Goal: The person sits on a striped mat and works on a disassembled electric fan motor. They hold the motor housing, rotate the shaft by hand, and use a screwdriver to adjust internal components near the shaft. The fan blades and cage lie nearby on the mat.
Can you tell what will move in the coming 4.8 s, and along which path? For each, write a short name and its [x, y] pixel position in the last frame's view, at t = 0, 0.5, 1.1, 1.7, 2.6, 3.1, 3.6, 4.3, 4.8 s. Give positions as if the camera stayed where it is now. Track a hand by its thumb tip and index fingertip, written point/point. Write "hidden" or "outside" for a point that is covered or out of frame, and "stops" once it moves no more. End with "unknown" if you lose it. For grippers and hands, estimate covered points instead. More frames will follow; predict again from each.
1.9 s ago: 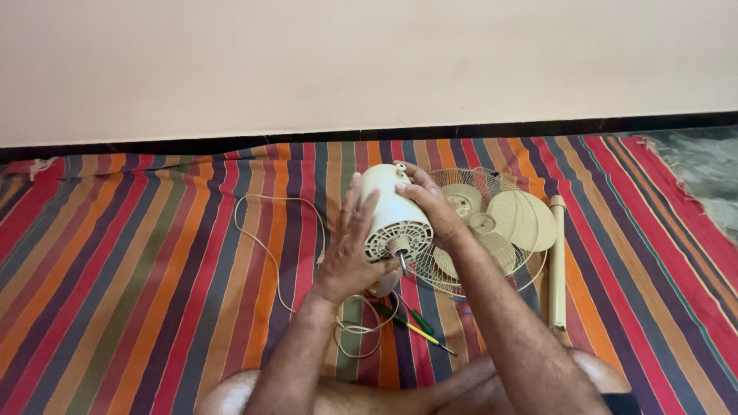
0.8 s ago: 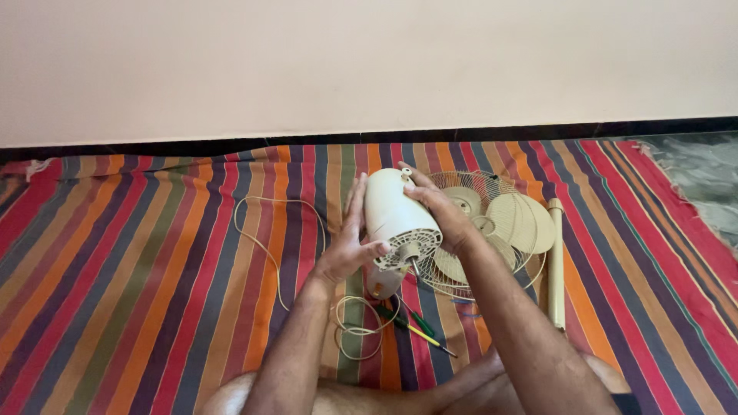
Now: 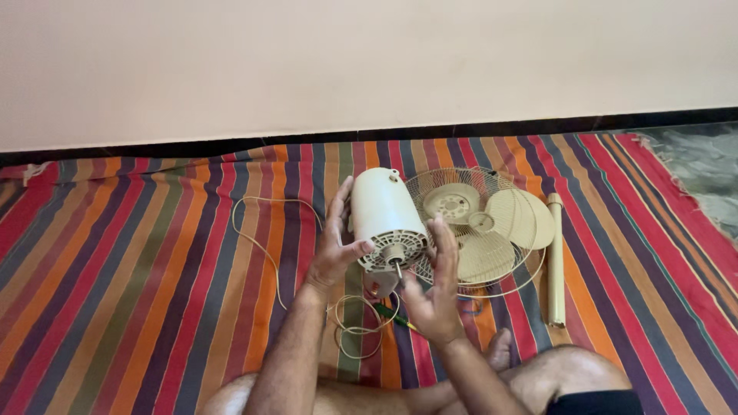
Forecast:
cream fan motor housing: [383, 209] [393, 198] [374, 202] [370, 202] [365, 195] [352, 186] [355, 188] stops
round vented motor cover: [392, 248] [406, 233] [407, 226] [401, 227] [386, 228] [373, 217] [378, 219] [382, 223] [382, 224]
left hand: [374, 245]/[349, 177] [362, 215]/[390, 204] [367, 228]/[376, 204] [363, 231]/[376, 205] [355, 216]/[373, 203] [334, 209]/[363, 198] [327, 204]/[364, 195] [333, 204]/[369, 196] [337, 205]/[369, 198]
right hand: [405, 265]/[439, 218] [379, 255]/[440, 201] [381, 257]/[426, 187] [371, 251]/[426, 187] [363, 264]/[428, 198] [374, 265]/[435, 210] [353, 247]/[411, 192] stops

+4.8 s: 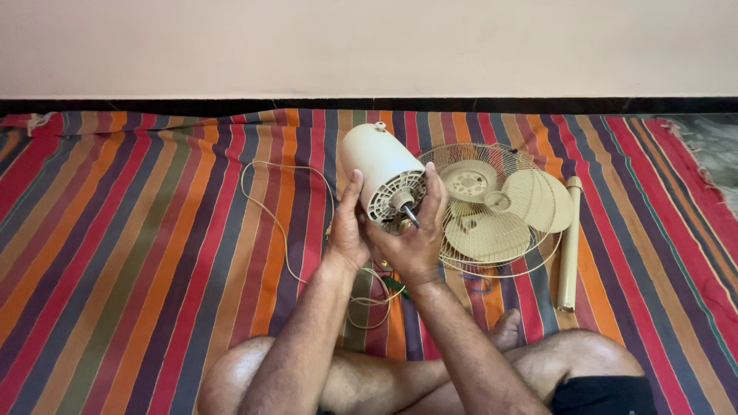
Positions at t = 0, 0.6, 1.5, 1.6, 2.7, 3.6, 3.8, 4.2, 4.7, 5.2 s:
cream fan motor housing: [377, 160] [370, 159] [373, 159] [372, 159] [378, 162] [383, 163] [380, 161] [375, 160] [356, 152] [371, 157]
round vented motor cover: [398, 196] [392, 192] [398, 195] [398, 195] [403, 201] [408, 203] [411, 199] [399, 201] [380, 194] [396, 199]
left hand: [353, 173]/[385, 170] [344, 175]/[374, 167] [351, 175]/[383, 170] [350, 173]/[383, 169] [354, 175]/[385, 173] [358, 177]/[390, 171] [361, 178]/[390, 172] [347, 174]/[382, 169] [331, 171]/[376, 167] [349, 173]/[386, 171]
right hand: [369, 219]/[434, 164] [362, 219]/[428, 161] [369, 221]/[436, 163] [368, 224]/[437, 166] [369, 225]/[439, 174] [374, 229]/[442, 178] [373, 230]/[447, 169] [373, 240]/[439, 179] [365, 237]/[425, 182] [366, 233]/[444, 180]

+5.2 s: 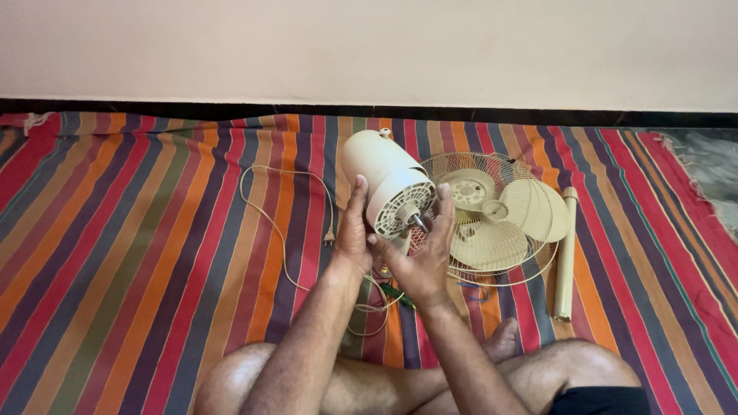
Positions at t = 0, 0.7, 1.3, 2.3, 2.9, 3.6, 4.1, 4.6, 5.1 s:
round vented motor cover: [402, 205] [416, 211] [457, 240] [415, 217] [408, 208] [407, 207] [412, 204] [411, 205] [406, 205]
left hand: [357, 178]/[391, 177] [356, 174]/[396, 178] [350, 181]/[376, 174] [347, 176]/[379, 170] [362, 183]/[396, 180] [359, 184]/[396, 181] [361, 182]/[397, 179] [360, 184]/[396, 180] [357, 183]/[391, 178]
right hand: [372, 238]/[451, 187] [380, 238]/[453, 187] [426, 270]/[494, 214] [380, 247]/[457, 195] [374, 237]/[446, 184] [373, 239]/[443, 183] [380, 233]/[453, 181] [373, 235]/[447, 179] [370, 231]/[444, 177]

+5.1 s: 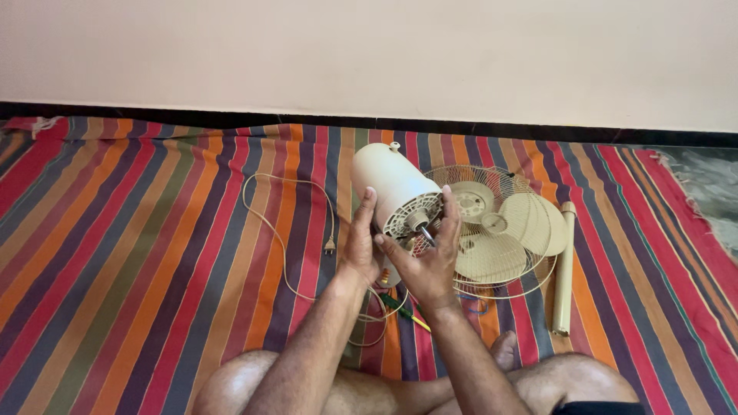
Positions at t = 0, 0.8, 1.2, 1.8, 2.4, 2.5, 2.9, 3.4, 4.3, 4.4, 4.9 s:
cream fan motor housing: [387, 179] [390, 180] [390, 180] [389, 179] [389, 180] [389, 180] [396, 179] [387, 177] [405, 179] [403, 178] [387, 183]
left hand: [366, 192]/[397, 188] [366, 193]/[405, 191] [365, 196]/[403, 191] [361, 192]/[401, 191] [368, 194]/[402, 191] [368, 194]/[403, 190] [377, 197]/[401, 191] [376, 210]/[393, 195] [415, 240]/[410, 225] [416, 240]/[413, 222] [416, 243]/[417, 226]
right hand: [377, 239]/[450, 189] [380, 241]/[449, 190] [384, 239]/[451, 185] [381, 240]/[445, 185] [386, 240]/[450, 184] [385, 240]/[451, 183] [390, 237]/[460, 187] [404, 236]/[442, 181] [422, 228]/[449, 184] stops

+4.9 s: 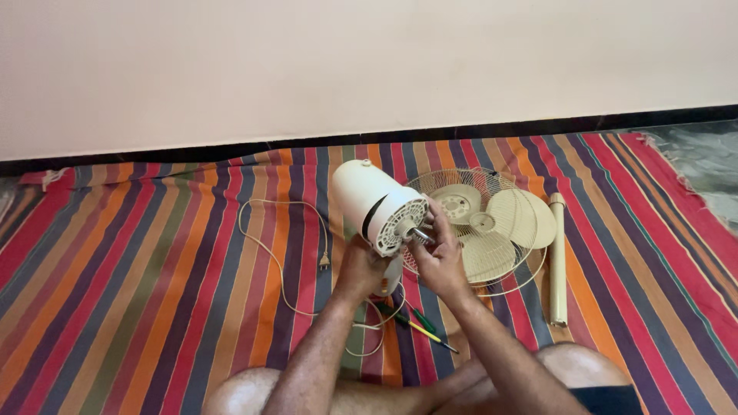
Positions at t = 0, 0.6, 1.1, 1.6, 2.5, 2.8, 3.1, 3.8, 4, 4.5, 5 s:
cream fan motor housing: [367, 195] [365, 195] [377, 201] [385, 197] [382, 200] [385, 198] [386, 195] [375, 174] [375, 174] [373, 167] [380, 164]
round vented motor cover: [400, 225] [410, 219] [419, 225] [419, 224] [418, 226] [415, 227] [411, 230] [382, 207] [384, 206] [384, 200] [392, 196]
left hand: [402, 251]/[401, 233] [405, 251]/[389, 224] [385, 259]/[384, 218] [383, 237]/[385, 210] [361, 216]/[362, 201] [369, 223]/[366, 198] [376, 241]/[366, 190] [382, 226]/[363, 192] [376, 221]/[362, 193] [372, 218]/[348, 188] [403, 233]/[399, 211]
right hand: [408, 237]/[426, 196] [385, 265]/[443, 189] [381, 255]/[448, 193] [380, 252]/[453, 192] [386, 256]/[442, 192] [379, 254]/[439, 196] [374, 258]/[439, 200] [381, 227]/[417, 181] [386, 229]/[418, 178] [373, 224]/[415, 187] [360, 224]/[430, 176]

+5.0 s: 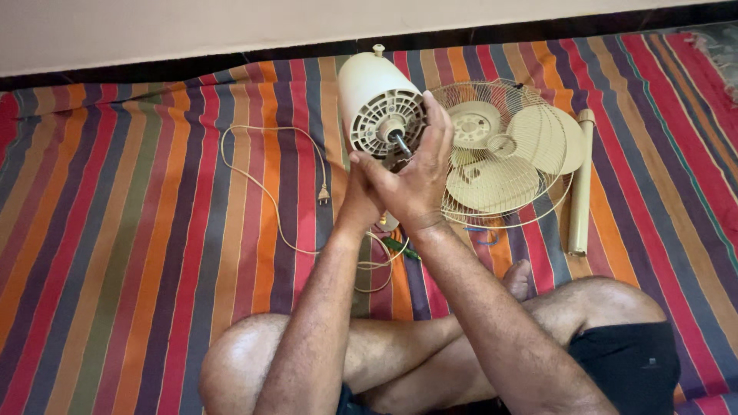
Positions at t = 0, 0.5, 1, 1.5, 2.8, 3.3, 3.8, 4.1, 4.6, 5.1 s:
cream fan motor housing: [375, 85] [374, 82] [374, 82] [377, 83] [383, 87] [376, 92] [386, 94] [401, 92] [397, 92] [402, 96]
round vented motor cover: [389, 122] [386, 121] [385, 120] [386, 123] [395, 127] [386, 131] [392, 137] [403, 136] [396, 135] [416, 136]
left hand: [402, 169]/[397, 143] [399, 168]/[391, 139] [404, 169]/[401, 147] [405, 168]/[398, 139] [366, 168]/[355, 114] [366, 150]/[361, 118] [376, 150]/[374, 121] [387, 150]/[397, 129] [377, 147]/[404, 138] [391, 154]/[374, 133]
right hand: [354, 156]/[433, 96] [354, 157]/[430, 93] [357, 159]/[424, 92] [359, 159]/[426, 94] [362, 161]/[437, 102] [382, 159]/[428, 107] [407, 116]/[414, 75] [418, 120]/[431, 77] [410, 116]/[432, 79] [438, 112]/[423, 92]

